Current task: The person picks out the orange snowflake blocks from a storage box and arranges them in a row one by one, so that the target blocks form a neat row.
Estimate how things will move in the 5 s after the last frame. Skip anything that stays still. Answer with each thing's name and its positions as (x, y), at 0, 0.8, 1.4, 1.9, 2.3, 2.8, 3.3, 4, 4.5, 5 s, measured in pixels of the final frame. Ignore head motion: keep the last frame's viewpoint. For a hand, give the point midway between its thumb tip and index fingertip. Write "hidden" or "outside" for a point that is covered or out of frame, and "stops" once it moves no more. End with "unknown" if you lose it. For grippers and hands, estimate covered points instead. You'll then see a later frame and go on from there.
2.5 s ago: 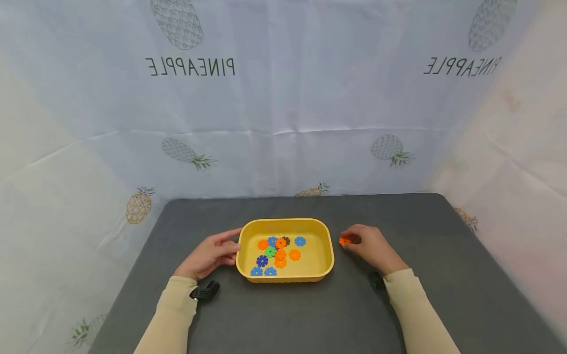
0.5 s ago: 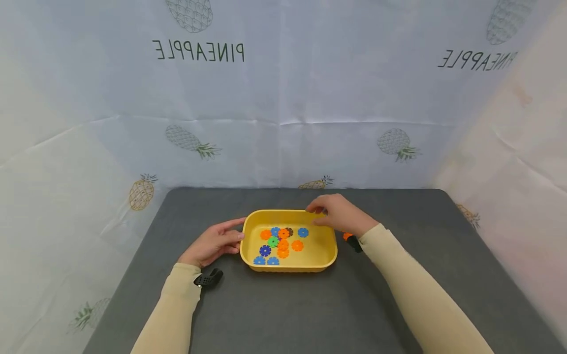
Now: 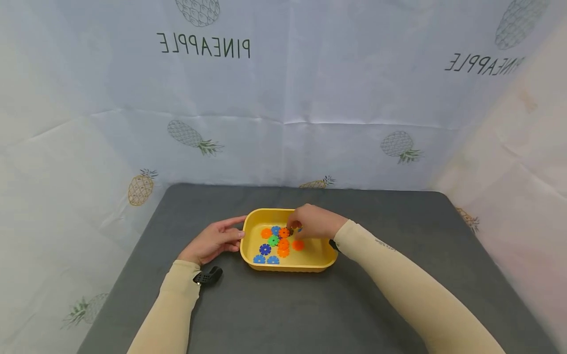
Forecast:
orange snowflake block: (299, 245) (299, 245) (299, 245) (294, 241) (295, 241) (294, 242) (295, 243) (297, 238) (314, 223) (356, 224)
right hand: (290, 238) (293, 247) (294, 247) (293, 245) (295, 247) (295, 249) (296, 251) (296, 246) (312, 229) (354, 227)

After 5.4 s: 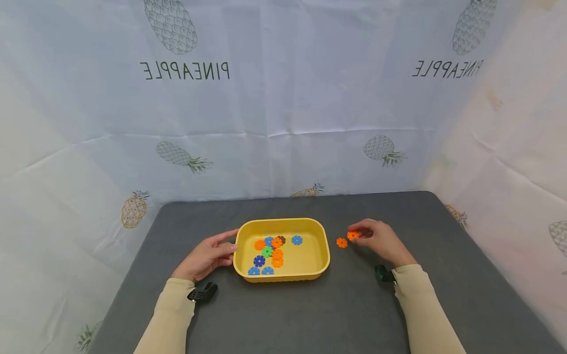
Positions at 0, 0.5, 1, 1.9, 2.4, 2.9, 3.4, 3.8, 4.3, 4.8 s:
orange snowflake block: (276, 242) (276, 242) (276, 242) (276, 242) (276, 242) (274, 241) (274, 242) (280, 232) (306, 221) (346, 229)
right hand: (353, 238) (353, 243) (349, 244) (329, 228) (278, 236) (271, 248) (271, 247) (276, 240) (304, 227) (345, 233)

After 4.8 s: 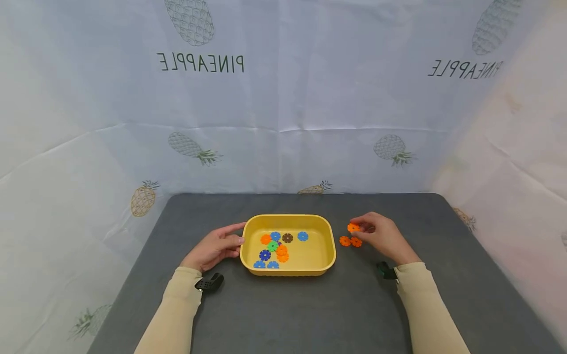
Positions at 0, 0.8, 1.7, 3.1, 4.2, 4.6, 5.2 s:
orange snowflake block: (353, 227) (368, 240) stops
orange snowflake block: (282, 250) (282, 250) (282, 250) (282, 250) (281, 248) (282, 242) (291, 227)
right hand: (353, 231) (368, 243) (367, 243) (284, 237) (279, 254) (281, 248) (290, 232)

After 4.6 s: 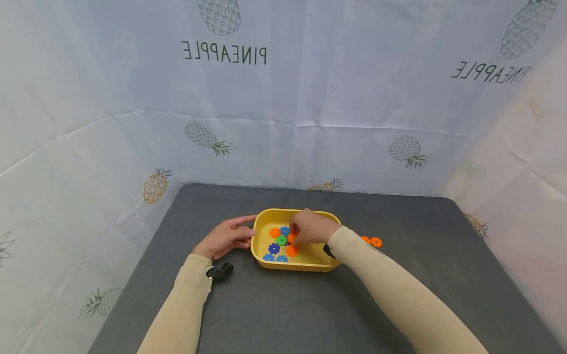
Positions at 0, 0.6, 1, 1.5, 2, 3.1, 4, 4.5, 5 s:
orange snowflake block: (292, 238) (303, 223) (324, 217) (368, 227) (390, 237) stops
right hand: (292, 244) (301, 228) (324, 221) (368, 231) (390, 242) (391, 245) (335, 214) (295, 238) (291, 256)

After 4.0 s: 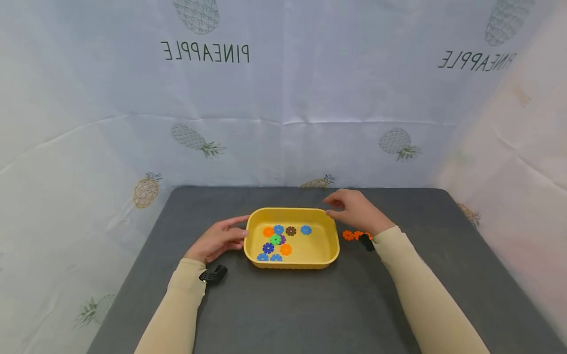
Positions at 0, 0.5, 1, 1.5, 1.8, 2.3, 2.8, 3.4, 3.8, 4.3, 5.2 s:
orange snowflake block: (285, 250) (285, 250) (285, 250) (285, 250) (286, 250) (288, 246) (290, 247) (292, 235) (304, 222) (340, 217) (393, 230)
right hand: (326, 211) (286, 237) (283, 255) (284, 255) (285, 255) (287, 254) (289, 253) (289, 244) (300, 228) (339, 221) (393, 233)

